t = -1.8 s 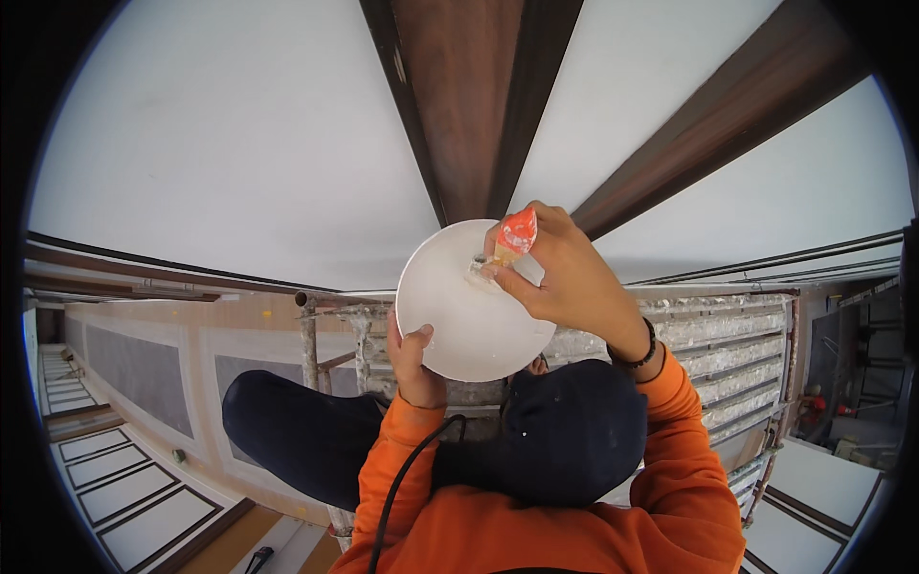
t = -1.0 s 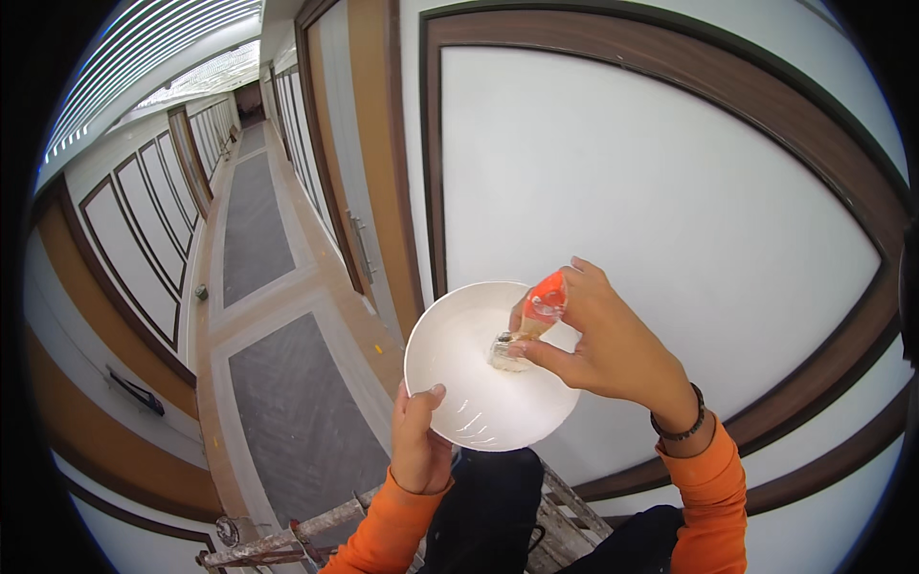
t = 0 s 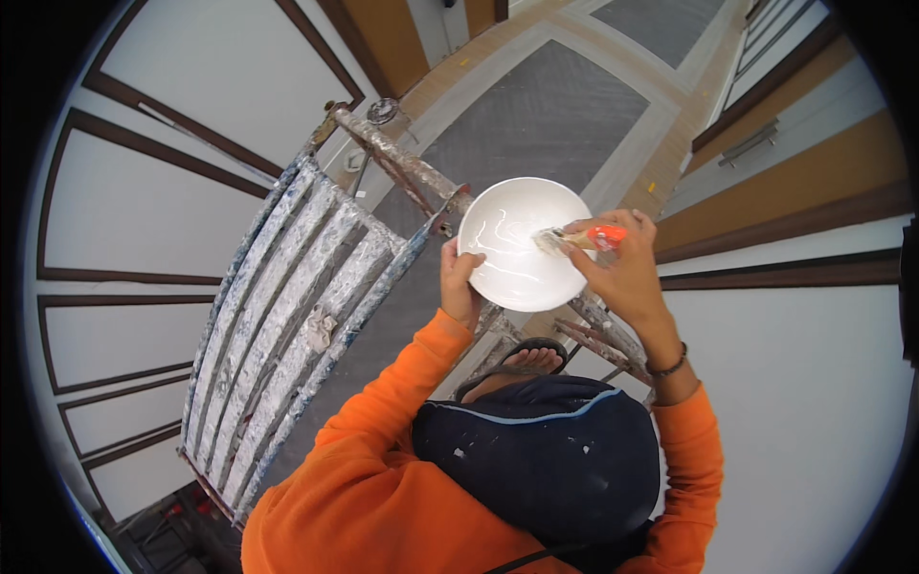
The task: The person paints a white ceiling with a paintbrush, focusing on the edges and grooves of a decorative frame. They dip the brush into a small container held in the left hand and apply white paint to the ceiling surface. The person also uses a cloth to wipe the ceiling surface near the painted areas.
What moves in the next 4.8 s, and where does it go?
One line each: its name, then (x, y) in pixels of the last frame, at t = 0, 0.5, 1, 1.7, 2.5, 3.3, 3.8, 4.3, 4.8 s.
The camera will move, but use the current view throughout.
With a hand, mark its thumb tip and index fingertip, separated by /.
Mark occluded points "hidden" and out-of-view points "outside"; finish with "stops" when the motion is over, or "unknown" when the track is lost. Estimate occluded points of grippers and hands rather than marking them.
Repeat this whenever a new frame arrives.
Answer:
small red paint container with white interior: (526, 244) (442, 252) (394, 259) (341, 256) stops
paintbrush with orange-tipped wooden handle: (579, 240) (499, 237) (425, 252) (372, 269) (358, 296) (326, 307) (326, 300) (321, 304) (316, 304)
left hand: (478, 255)/(472, 233) (405, 271)/(410, 253) (365, 278)/(372, 266) (311, 271)/(324, 261) (341, 285)/(366, 283) (325, 290)/(326, 307) (323, 283)/(337, 298) (317, 291)/(334, 300) (309, 292)/(330, 299)
right hand: (570, 254)/(572, 238) (486, 241)/(494, 235) (416, 258)/(424, 249) (377, 276)/(359, 263) (364, 303)/(352, 299) (588, 169)/(574, 163) (616, 293)/(605, 284) stops

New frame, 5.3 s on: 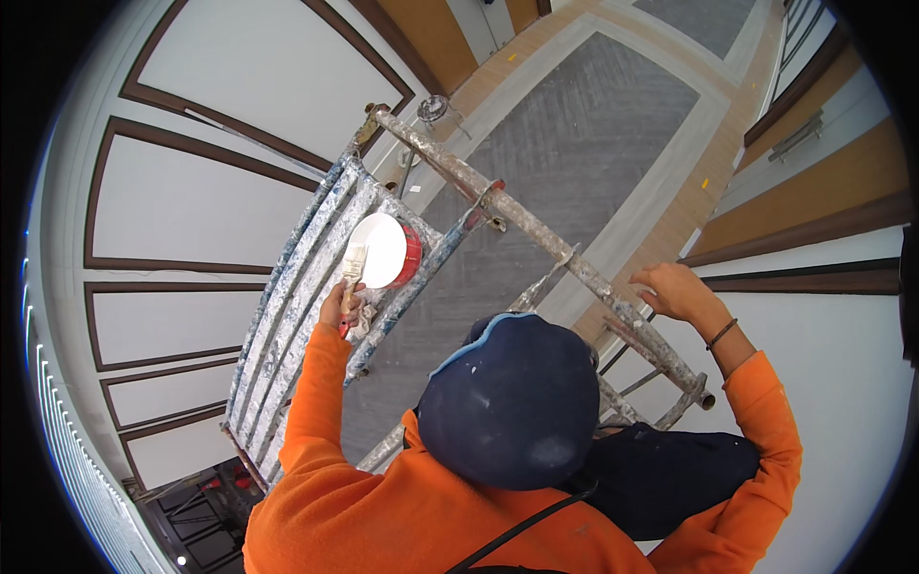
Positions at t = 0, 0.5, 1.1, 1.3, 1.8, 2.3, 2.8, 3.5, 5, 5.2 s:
paintbrush with orange-tipped wooden handle: (349, 287) (333, 281) (362, 289) (354, 284) (364, 289) (381, 288) (335, 241) hidden hidden hidden
left hand: (341, 279)/(363, 286) (322, 273)/(347, 275) (358, 281)/(376, 285) (345, 276)/(367, 277) (361, 299)/(367, 296) (388, 296)/(379, 291) (341, 260)/(344, 240) unknown

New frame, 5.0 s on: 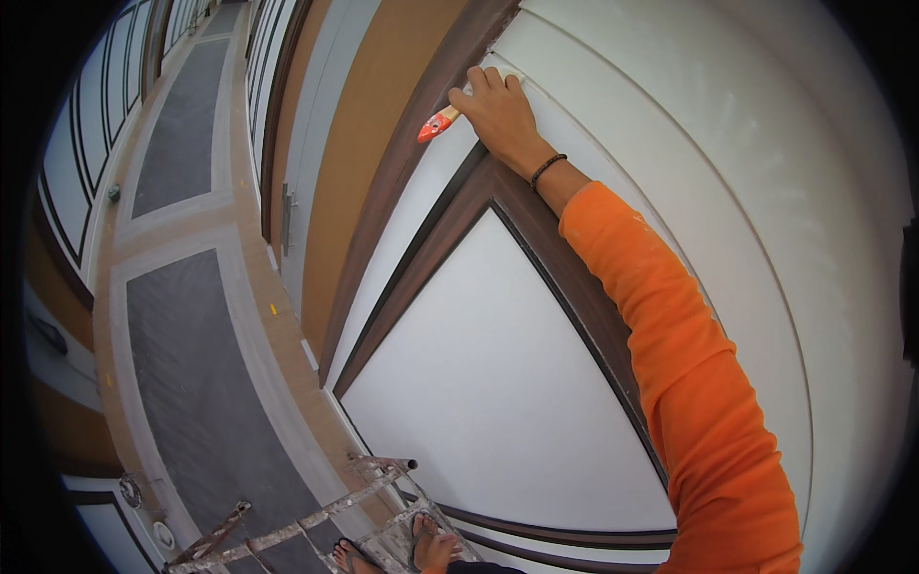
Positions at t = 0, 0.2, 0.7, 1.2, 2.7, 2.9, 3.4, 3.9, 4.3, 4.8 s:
paintbrush with orange-tipped wooden handle: (459, 105) (456, 104) (488, 71) (531, 66) (506, 38) (521, 49) (484, 25) (541, 67) (658, 216) (568, 108)
left hand: (444, 532)/(445, 530) (442, 542)/(444, 542) (427, 543)/(430, 538) (414, 541)/(420, 532) (394, 541)/(398, 527) (391, 541)/(397, 527) (395, 541)/(399, 527) (393, 537)/(398, 523) (404, 533)/(409, 522) (405, 532)/(409, 523)
right hand: (472, 101)/(466, 100) (471, 101)/(463, 97) (494, 82)/(486, 68) (526, 84)/(527, 72) (499, 54)/(506, 48) (512, 62)/(516, 56) (476, 37)/(478, 30) (535, 85)/(533, 74) (644, 224)/(643, 213) (561, 121)/(571, 114)

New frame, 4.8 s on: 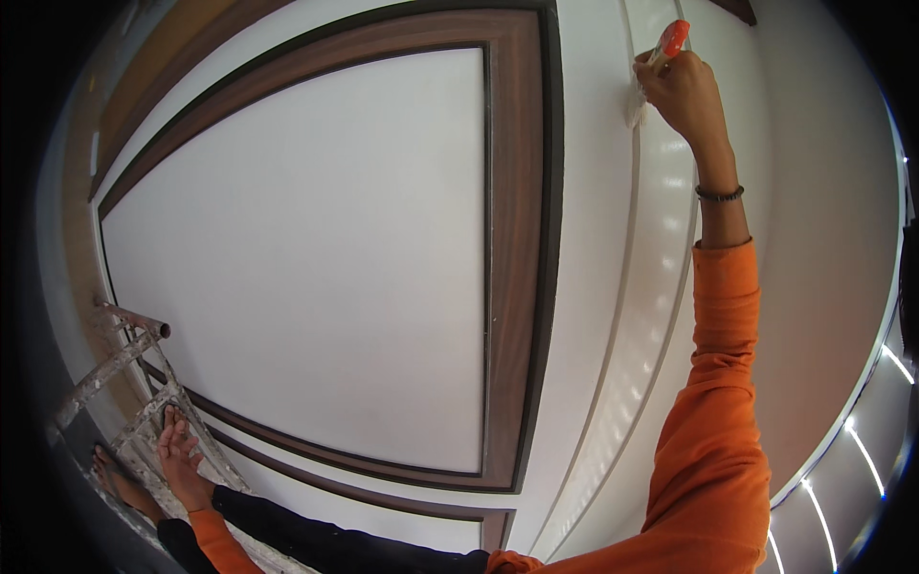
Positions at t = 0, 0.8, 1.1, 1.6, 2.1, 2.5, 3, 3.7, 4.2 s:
paintbrush with orange-tipped wooden handle: (655, 66) (661, 234) (664, 98) (651, 226) (656, 142) (657, 157) (661, 152) outside (652, 109)
right hand: (641, 65)/(646, 68) (646, 228)/(645, 217) (648, 91)/(655, 101) (642, 221)/(642, 213) (644, 134)/(647, 135) (642, 150)/(643, 147) (648, 149)/(652, 150) outside (640, 110)/(646, 113)

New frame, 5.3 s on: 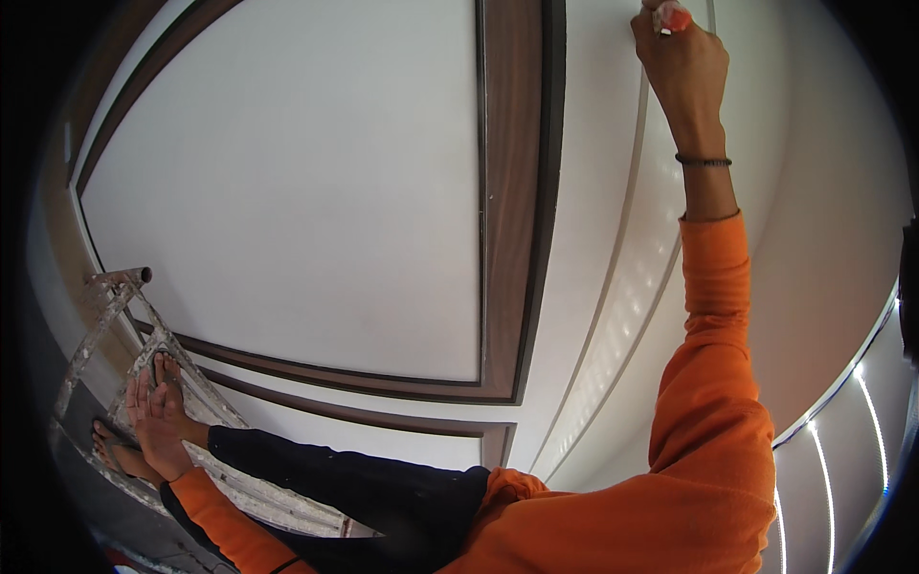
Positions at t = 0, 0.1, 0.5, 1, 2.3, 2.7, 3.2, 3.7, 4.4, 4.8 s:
paintbrush with orange-tipped wooden handle: (665, 19) (668, 43) (634, 231) (690, 68) outside (650, 72) hidden outside (697, 113) hidden
left hand: (133, 415)/(133, 378) (131, 419)/(130, 382) (137, 408)/(136, 371) (142, 407)/(139, 374) (142, 404)/(141, 375) (139, 398)/(138, 369) (149, 379)/(148, 357) (152, 375)/(153, 355) (144, 374)/(144, 350) (150, 379)/(149, 360)
right hand: (644, 27)/(656, 39) (645, 43)/(656, 52) (625, 219)/(630, 212) (674, 48)/(674, 43) outside (647, 66)/(651, 47) unknown

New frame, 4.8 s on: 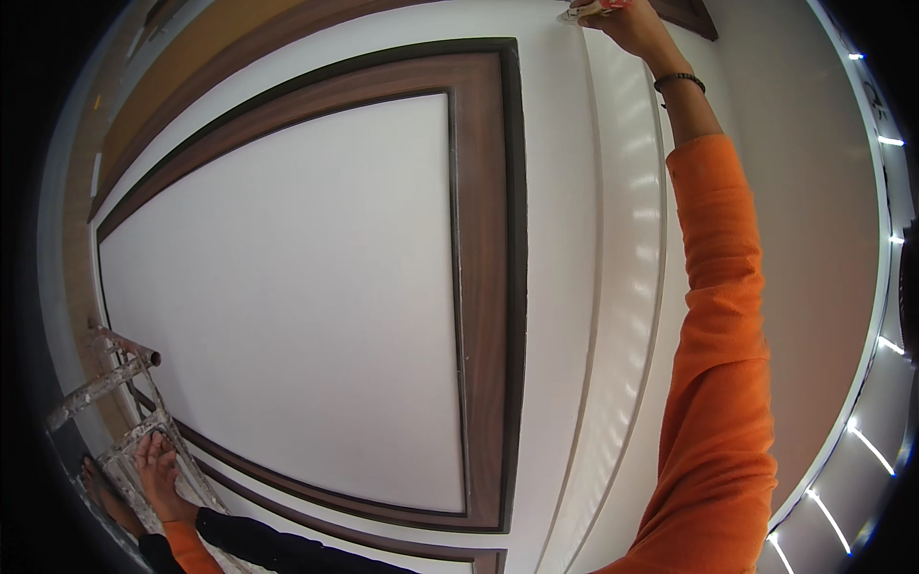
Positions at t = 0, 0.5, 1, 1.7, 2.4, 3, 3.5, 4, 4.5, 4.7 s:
paintbrush with orange-tipped wooden handle: (593, 9) (622, 188) (672, 229) (574, 153) (583, 85) (569, 322) (577, 243) (304, 335) (144, 395) (131, 414)
left hand: (147, 452)/(147, 435) (140, 446)/(143, 428) (141, 431)/(142, 414) (138, 433)/(140, 416) (143, 436)/(138, 416) (129, 432)/(131, 411) (133, 428)/(138, 406) (131, 443)/(135, 416) (119, 475)/(116, 466) (120, 491)/(115, 485)
right hand: (584, 19)/(583, 13) (609, 194)/(600, 179) (638, 219)/(632, 208) (577, 164)/(579, 150) (577, 86)/(595, 85) (573, 314)/(581, 308) (571, 261)/(588, 255) (173, 158)/(190, 125) (141, 425)/(148, 420) (121, 429)/(116, 416)

